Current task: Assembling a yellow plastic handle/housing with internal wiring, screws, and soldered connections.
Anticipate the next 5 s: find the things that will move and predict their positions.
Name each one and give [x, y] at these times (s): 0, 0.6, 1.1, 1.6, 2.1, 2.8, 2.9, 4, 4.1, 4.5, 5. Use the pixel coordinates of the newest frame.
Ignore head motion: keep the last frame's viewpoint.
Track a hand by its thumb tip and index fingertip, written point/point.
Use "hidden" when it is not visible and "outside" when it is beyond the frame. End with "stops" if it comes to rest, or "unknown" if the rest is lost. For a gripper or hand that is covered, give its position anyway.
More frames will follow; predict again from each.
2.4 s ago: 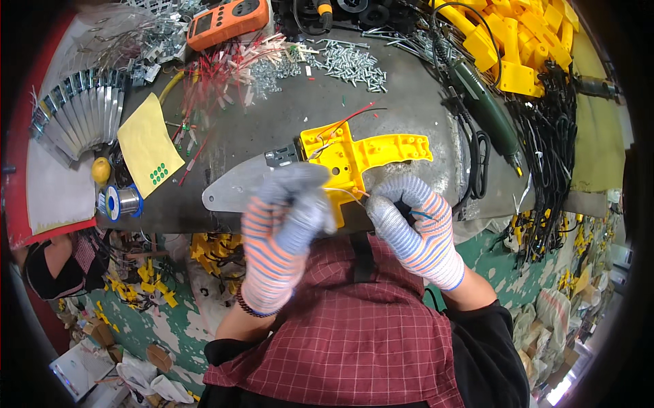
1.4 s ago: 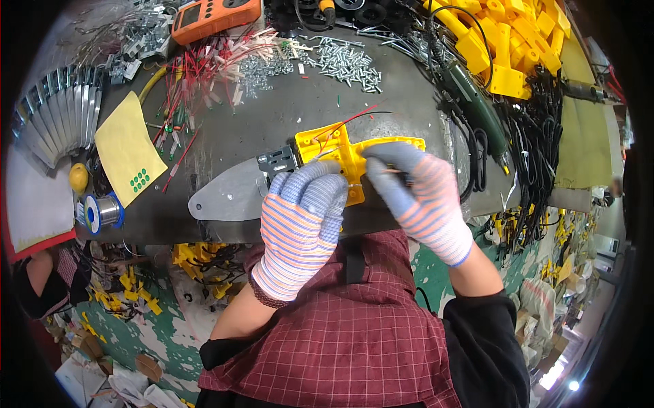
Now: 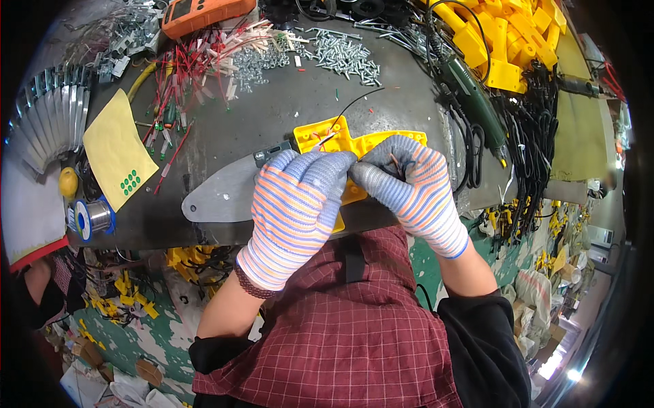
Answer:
left hand: [337, 183]/[343, 159] [340, 173]/[342, 162] [337, 172]/[334, 164] [338, 172]/[337, 162] [338, 174]/[338, 157] [339, 177]/[339, 164] [339, 178]/[337, 165] [340, 173]/[344, 160] [346, 179]/[343, 163] [345, 172]/[342, 160] [338, 168]/[335, 156]
right hand: [359, 173]/[363, 172] [372, 177]/[369, 149] [374, 166]/[374, 154] [365, 169]/[359, 161] [357, 169]/[357, 162] [367, 178]/[362, 157] [366, 183]/[358, 155] [370, 172]/[369, 152] [366, 172]/[365, 154] [368, 176]/[369, 150] [406, 178]/[400, 172]

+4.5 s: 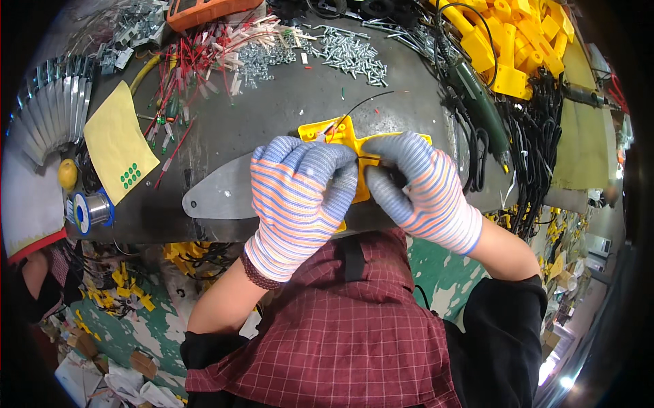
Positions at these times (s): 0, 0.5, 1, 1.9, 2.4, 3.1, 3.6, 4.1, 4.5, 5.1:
yellow plastic housing with grey metal blade: [331, 141] [348, 147] [353, 162] [356, 176] stops
black power cord: [475, 169] [478, 160] [490, 163] [478, 145] [487, 136] [416, 188] [417, 185] [416, 191] stops
left hand: [348, 173]/[346, 161] [342, 169]/[339, 157] [318, 121]/[313, 95] [353, 97]/[357, 98] [366, 108]/[369, 103] [362, 119]/[362, 114] [369, 122]/[373, 116] [372, 128]/[365, 119] [367, 125]/[359, 118] [366, 126]/[363, 119]
right hand: [372, 178]/[373, 152] [409, 181]/[403, 175] [416, 156]/[412, 150] [361, 126]/[354, 127] [397, 99]/[394, 79] [406, 107]/[400, 88] [393, 117]/[397, 130] [397, 120]/[392, 106] [402, 111]/[401, 93] [403, 112]/[401, 96]

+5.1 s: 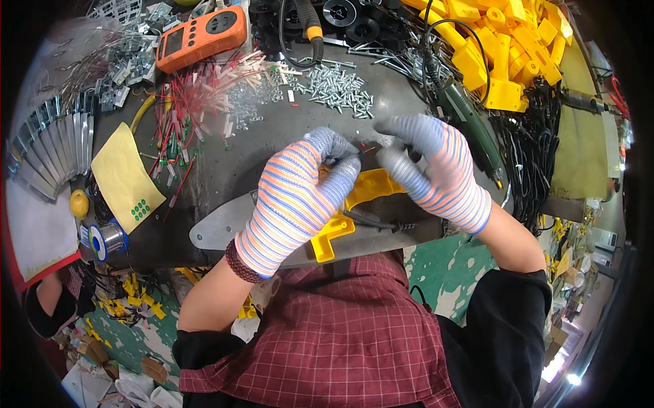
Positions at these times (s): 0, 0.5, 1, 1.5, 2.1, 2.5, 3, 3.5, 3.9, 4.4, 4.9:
small white insulating sleeve: [291, 96] [291, 96] [331, 117] [385, 151] [385, 151] [381, 153] [336, 134] [336, 134] [336, 134] [360, 146] [382, 157]
left hand: [350, 167]/[347, 159] [359, 183]/[354, 173] [354, 171]/[350, 163] [352, 168]/[352, 162] [354, 172]/[352, 164] [356, 173]/[353, 165] [350, 171]/[346, 167] [349, 171]/[347, 166] [349, 180]/[345, 169] [346, 171]/[342, 163] [348, 172]/[348, 166]
right hand: [382, 156]/[382, 138] [345, 126]/[344, 112] [320, 101]/[322, 84] [393, 155]/[387, 144] [391, 157]/[386, 135] [385, 158]/[382, 140] [382, 165]/[370, 141] [391, 169]/[395, 158] [368, 181]/[374, 169] [349, 132]/[343, 119] [390, 162]/[381, 151]

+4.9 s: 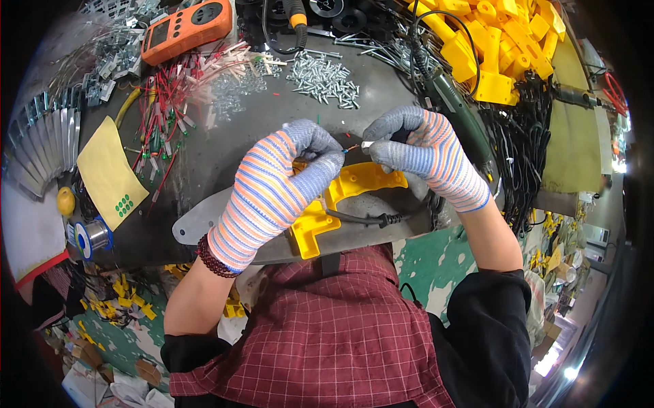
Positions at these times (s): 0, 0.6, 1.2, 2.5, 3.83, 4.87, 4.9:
yellow plastic housing with grey metal blade: [316, 216] [316, 216] [316, 216] [323, 207] [277, 219] [274, 209] [274, 209]
black power cord: [387, 219] [386, 219] [387, 221] [459, 170] hidden [447, 187] [447, 187]
small white insulating sleeve: [367, 145] [351, 153] [341, 159] [337, 153] hidden [309, 160] [309, 160]
left hand: [332, 162]/[332, 156] [337, 166]/[332, 159] [339, 176]/[321, 150] [323, 156]/[320, 149] [277, 213]/[263, 192] [56, 301]/[51, 281] [48, 304]/[41, 281]
right hand: [375, 151]/[366, 141] [366, 156]/[356, 147] [368, 158]/[357, 140] [403, 188]/[404, 167] [307, 201]/[297, 194] [243, 333]/[237, 326] [242, 332]/[236, 326]

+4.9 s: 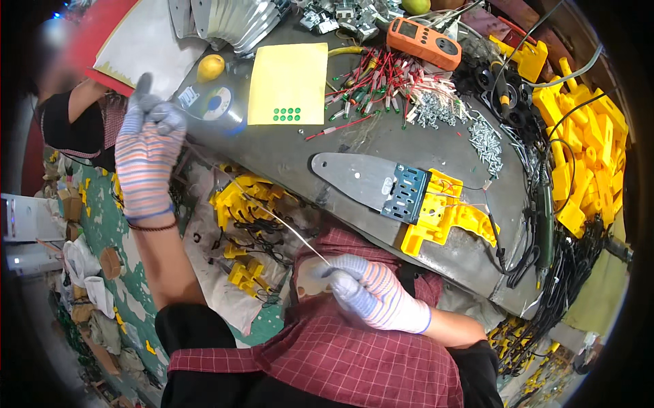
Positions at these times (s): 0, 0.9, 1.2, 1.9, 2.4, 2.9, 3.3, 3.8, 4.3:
length of silver solder wire: [274, 214] [341, 310] [408, 264] [427, 214] [447, 214] [448, 217] stops
black and orange soldering iron: [501, 84] [501, 84] [501, 84] [572, 180] [553, 250] [554, 256] stops
left hand: [127, 106]/[146, 82] [212, 257]/[203, 250] [385, 283]/[394, 270] [397, 227]/[390, 218] [425, 234]/[422, 226] [424, 239]/[426, 226] [423, 237]/[422, 228] [425, 235]/[426, 226] [427, 243]/[430, 231]
right hand: [331, 285]/[319, 278] [396, 308]/[393, 298] [437, 271]/[440, 260] [583, 190]/[592, 176] [577, 273]/[594, 250] [575, 270]/[594, 253] [586, 277]/[597, 262] [582, 282]/[599, 258] [582, 283]/[588, 256]

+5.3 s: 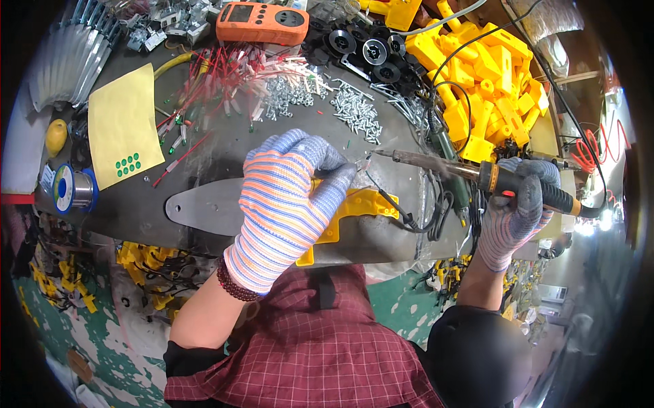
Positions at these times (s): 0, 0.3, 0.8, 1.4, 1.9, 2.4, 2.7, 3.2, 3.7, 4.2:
length of silver solder wire: [360, 163] [363, 160] hidden hidden hidden [328, 202] [314, 232] [321, 209] [322, 207] [325, 206]
black and orange soldering iron: [496, 180] [497, 176] [497, 174] [496, 175] [497, 177] [497, 177] [507, 183] [460, 213] [458, 222] [454, 224]
left hand: [344, 172]/[329, 168] [345, 167]/[331, 163] [351, 162]/[336, 158] [354, 162]/[340, 156] [357, 161]/[342, 155] [312, 185]/[300, 186] [303, 253]/[291, 247] [315, 235]/[317, 226] [318, 239]/[319, 221] [321, 235]/[321, 218]
right hand: [528, 184]/[530, 167] [531, 181]/[532, 162] [529, 177]/[529, 161] [529, 178]/[528, 162] [530, 179]/[530, 163] [530, 181]/[531, 162] [540, 192]/[538, 175] [490, 223]/[504, 198] [488, 239]/[507, 205] [492, 245]/[494, 211]

